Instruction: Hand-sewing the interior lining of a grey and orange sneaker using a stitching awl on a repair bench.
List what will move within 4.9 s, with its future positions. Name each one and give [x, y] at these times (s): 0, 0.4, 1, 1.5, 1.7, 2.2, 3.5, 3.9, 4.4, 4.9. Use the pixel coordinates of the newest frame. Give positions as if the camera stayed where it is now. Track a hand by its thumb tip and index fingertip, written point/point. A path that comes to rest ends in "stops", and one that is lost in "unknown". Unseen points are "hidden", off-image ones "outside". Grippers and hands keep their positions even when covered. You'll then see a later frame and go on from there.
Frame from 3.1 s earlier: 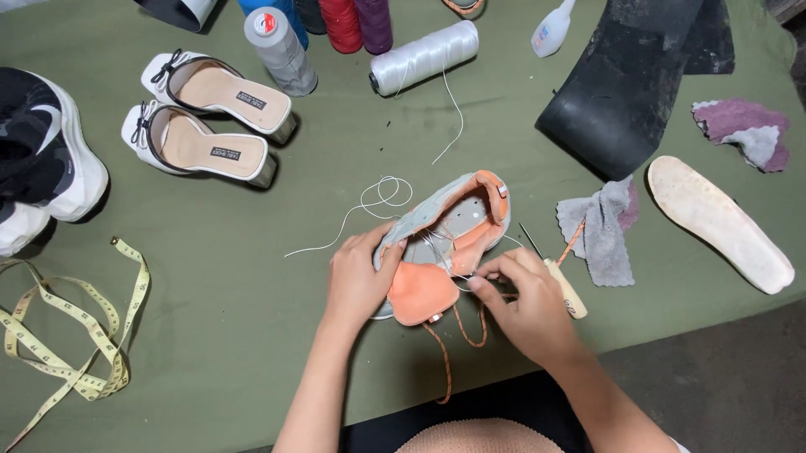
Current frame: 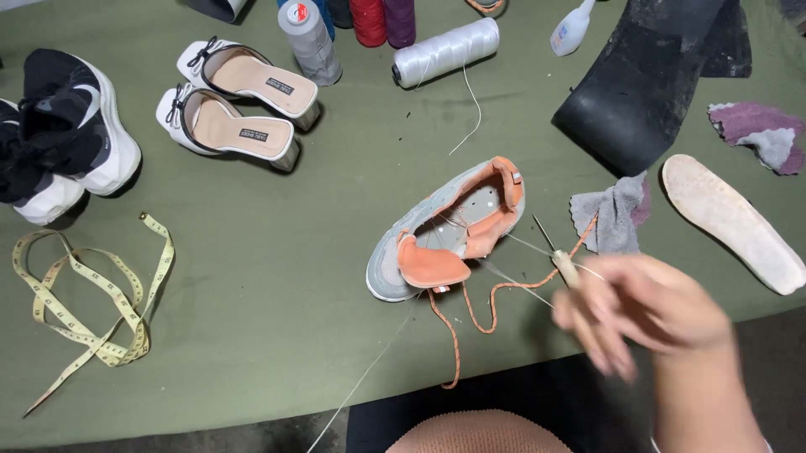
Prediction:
length of white thread: [516, 279] [381, 322] [408, 252] [419, 256] [413, 258] [444, 221] [442, 213] [443, 205] stops
right hand: [628, 283]/[608, 322] [629, 296]/[617, 284] [483, 230]/[478, 231] [466, 222]/[469, 214] [464, 220]/[468, 221] [459, 215]/[461, 218] [456, 209]/[457, 197] [455, 206]/[456, 193] [454, 204]/[458, 192] [454, 205]/[449, 202]

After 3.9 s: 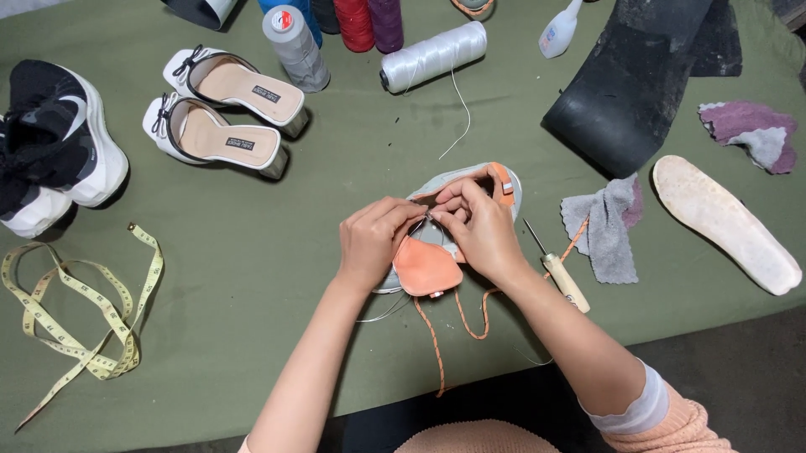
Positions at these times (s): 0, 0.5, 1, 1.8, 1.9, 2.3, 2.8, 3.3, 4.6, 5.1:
grey and orange sneaker: [438, 235] [439, 233] [440, 234] [437, 233] [439, 231] [447, 229] [444, 228] [444, 228] [454, 220] [455, 218]
length of white thread: [428, 215] [429, 210] [431, 213] [432, 213] [434, 215] [444, 224] [459, 249] [482, 274] hidden hidden
left hand: [416, 212]/[421, 216] [419, 209]/[425, 213] [421, 209]/[422, 212] [419, 211]/[424, 213] [421, 214]/[424, 214] [401, 229]/[406, 223] [387, 263]/[375, 251] [372, 269]/[370, 274] [434, 267]/[436, 221] [419, 229]/[410, 228]
right hand: [440, 216]/[441, 203] [439, 214]/[442, 202] [439, 215]/[434, 212] [441, 220]/[443, 221] [453, 229]/[454, 228] [713, 326]/[710, 333] [471, 268]/[472, 263] [495, 282]/[496, 274] unknown

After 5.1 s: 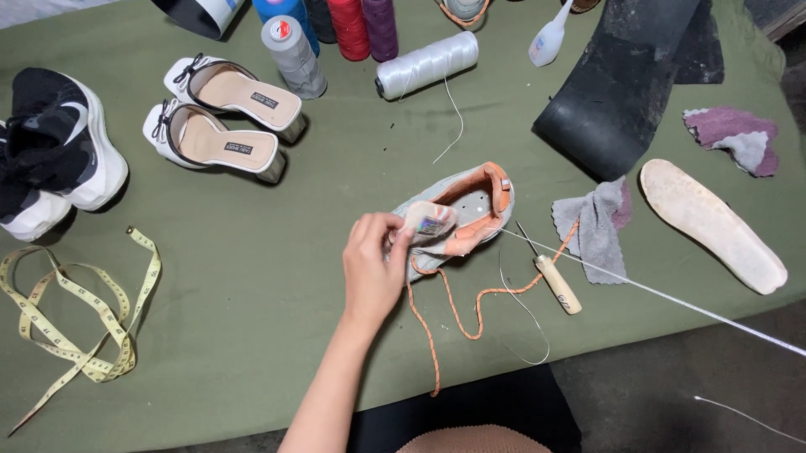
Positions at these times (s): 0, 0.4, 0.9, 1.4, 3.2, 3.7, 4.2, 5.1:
grey and orange sneaker: [447, 220] [444, 230] [426, 237] [426, 238] [431, 238] [426, 235] [423, 240] [423, 250]
length of white thread: hidden hidden [414, 258] [429, 263] hidden hidden [418, 289] [442, 314]
left hand: [411, 231]/[403, 230] [389, 247]/[390, 240] [389, 288]/[397, 288] [354, 270]/[351, 265] [436, 266]/[442, 251] [497, 300]/[510, 263] [415, 310]/[438, 325] [431, 339]/[434, 369]

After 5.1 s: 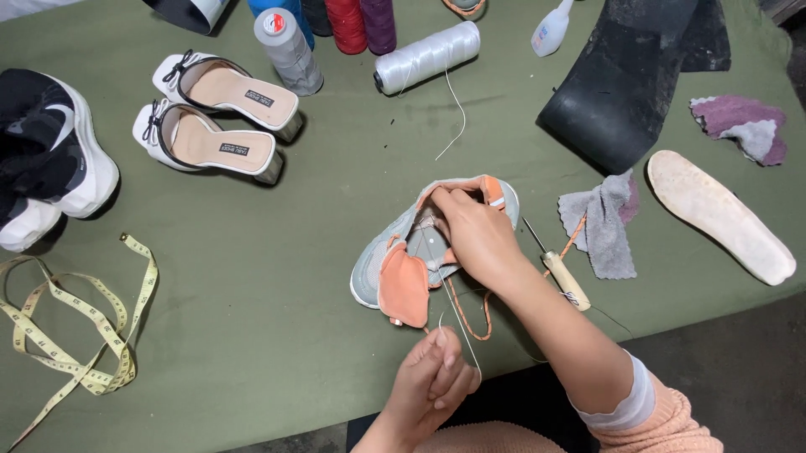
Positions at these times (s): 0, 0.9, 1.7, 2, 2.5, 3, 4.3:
grey and orange sneaker: [432, 243] [432, 239] [447, 233] [446, 234] [446, 234] [447, 237] [449, 242]
length of white thread: [453, 308] [407, 423] [515, 265] [511, 273] [531, 264] [522, 257] [540, 246]
left hand: [444, 334]/[448, 364] [399, 355]/[408, 320] [414, 236]/[418, 238] [406, 242]/[417, 226] [390, 263]/[410, 257] [408, 262]/[399, 262] [422, 242]/[429, 247]
right hand: [457, 227]/[431, 214] [451, 232]/[467, 250] [575, 268]/[568, 298] [563, 284]/[560, 312] [582, 270]/[571, 301] [545, 252]/[533, 275] [575, 254]/[568, 269]

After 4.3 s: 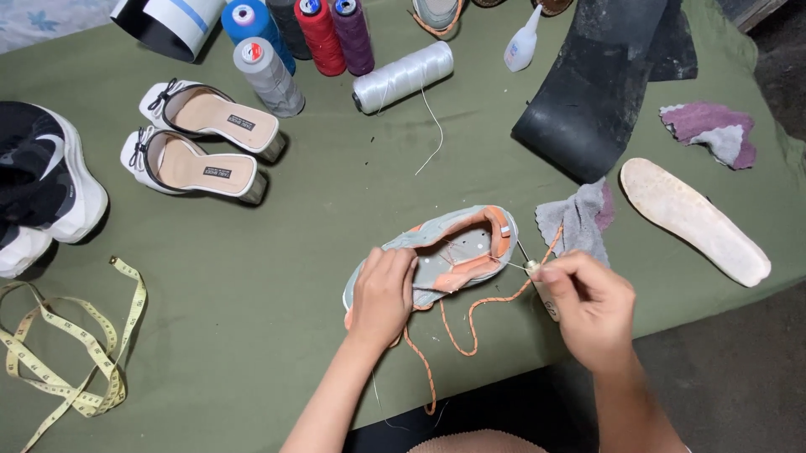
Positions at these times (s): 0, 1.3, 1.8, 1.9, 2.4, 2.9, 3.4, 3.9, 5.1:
grey and orange sneaker: [431, 258] [463, 298] [459, 297] [450, 286] [427, 262] [427, 262] [431, 258] [438, 246] [440, 248]
length of white thread: [509, 263] hidden [461, 347] [459, 344] [550, 252] [388, 356] [395, 360] stops
stitching awl with wooden handle: [538, 278] [538, 278] [538, 278] [538, 278] [538, 278] [538, 278] [548, 299] [490, 322] [446, 275]
left hand: [403, 260]/[410, 263] [456, 351]/[457, 360] [446, 350]/[450, 355] [435, 336]/[444, 337] [370, 318]/[374, 333] [367, 442]/[372, 422] [402, 261]/[394, 230] [397, 245]/[406, 236] [394, 243]/[403, 233]
right hand: [544, 269]/[539, 284] [466, 289]/[463, 294] [454, 288]/[453, 289] [453, 284]/[453, 284] [645, 218]/[630, 225] [693, 241]/[702, 231] [547, 302]/[555, 287] [501, 321]/[487, 288] [448, 281]/[445, 263]

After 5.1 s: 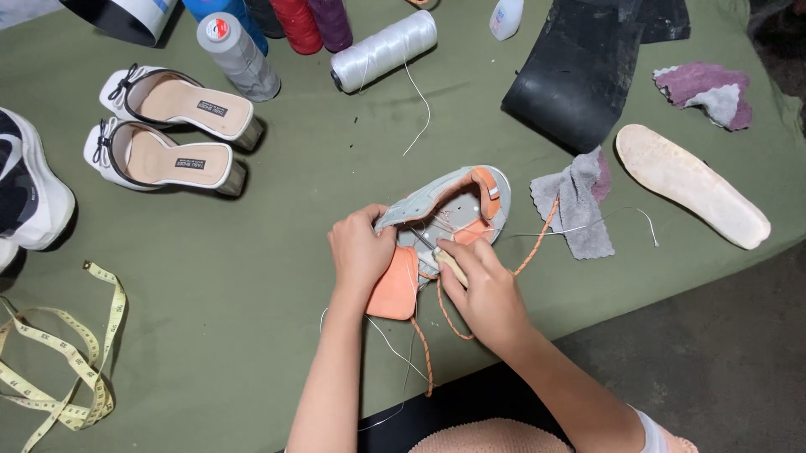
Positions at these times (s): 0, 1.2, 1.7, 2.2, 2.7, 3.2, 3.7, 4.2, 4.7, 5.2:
stitching awl with wooden handle: [443, 258] [441, 261] [435, 253] [441, 257] [445, 264] [442, 263] [443, 267] [445, 271] [453, 276] [467, 278]
left hand: [385, 230]/[394, 220] [388, 228]/[395, 219] [389, 232]/[395, 224] [389, 233]/[395, 223] [389, 235]/[395, 224] [391, 238]/[396, 224] [389, 233]/[395, 223] [388, 235]/[395, 222] [391, 233]/[393, 223] [423, 248]/[408, 250]

